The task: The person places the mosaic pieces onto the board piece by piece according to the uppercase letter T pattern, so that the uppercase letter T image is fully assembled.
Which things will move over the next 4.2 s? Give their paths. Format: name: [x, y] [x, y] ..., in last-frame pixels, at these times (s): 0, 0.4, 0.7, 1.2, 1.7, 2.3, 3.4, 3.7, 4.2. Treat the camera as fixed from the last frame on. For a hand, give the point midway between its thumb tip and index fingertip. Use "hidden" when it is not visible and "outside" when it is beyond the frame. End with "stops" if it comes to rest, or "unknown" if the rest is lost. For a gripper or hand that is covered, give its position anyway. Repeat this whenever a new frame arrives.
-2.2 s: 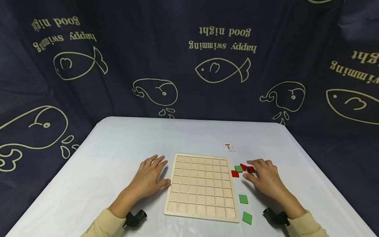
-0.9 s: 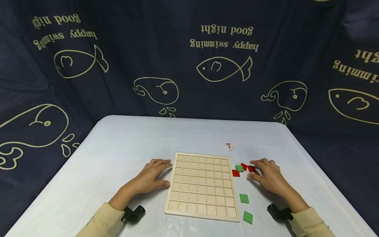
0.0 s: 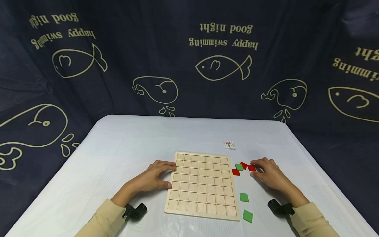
red square tile: [251, 168] [251, 168] [251, 168] [251, 168] [251, 168] [246, 166] [226, 163] [222, 162] [214, 162]
right hand: [252, 170] [254, 169] [254, 170] [255, 170] [255, 170] [250, 168] [228, 165] [225, 164] [217, 164]

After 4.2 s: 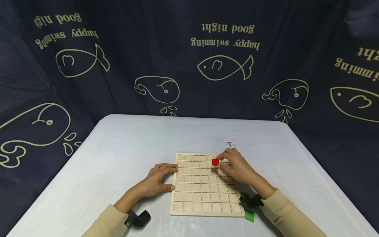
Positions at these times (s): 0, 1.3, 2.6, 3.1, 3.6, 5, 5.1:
red square tile: [215, 162] [199, 162] [196, 163] stops
right hand: [218, 163] [202, 163] [198, 164] [197, 165] [197, 165] [214, 160] [216, 159]

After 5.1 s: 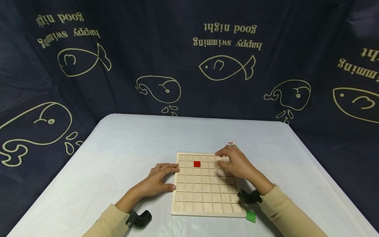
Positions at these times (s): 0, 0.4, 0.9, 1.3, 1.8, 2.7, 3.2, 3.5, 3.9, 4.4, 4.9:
right hand: [217, 159] [224, 159] [231, 160] [237, 160] [244, 162] [251, 167] [250, 168] [250, 168] [251, 168] [252, 166] [249, 164]

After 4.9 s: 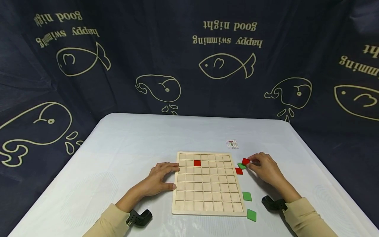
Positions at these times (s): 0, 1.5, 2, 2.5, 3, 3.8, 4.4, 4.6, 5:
red square tile: [246, 161] [223, 160] [214, 160] [210, 161] [207, 163] stops
right hand: [250, 163] [225, 162] [217, 162] [213, 162] [209, 164] stops

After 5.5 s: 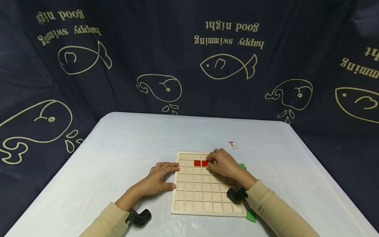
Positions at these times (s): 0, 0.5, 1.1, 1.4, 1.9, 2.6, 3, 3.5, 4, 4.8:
right hand: [207, 165] [213, 160] [232, 162] [238, 165] [244, 172] stops

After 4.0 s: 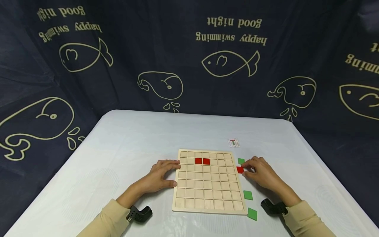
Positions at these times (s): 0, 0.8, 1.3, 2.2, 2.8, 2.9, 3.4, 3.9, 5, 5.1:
red square tile: [240, 170] [241, 169] [237, 167] [225, 161] [219, 160] [218, 160] [217, 161] stops
right hand: [244, 172] [245, 171] [241, 169] [229, 162] [223, 161] [222, 161] [219, 161] stops

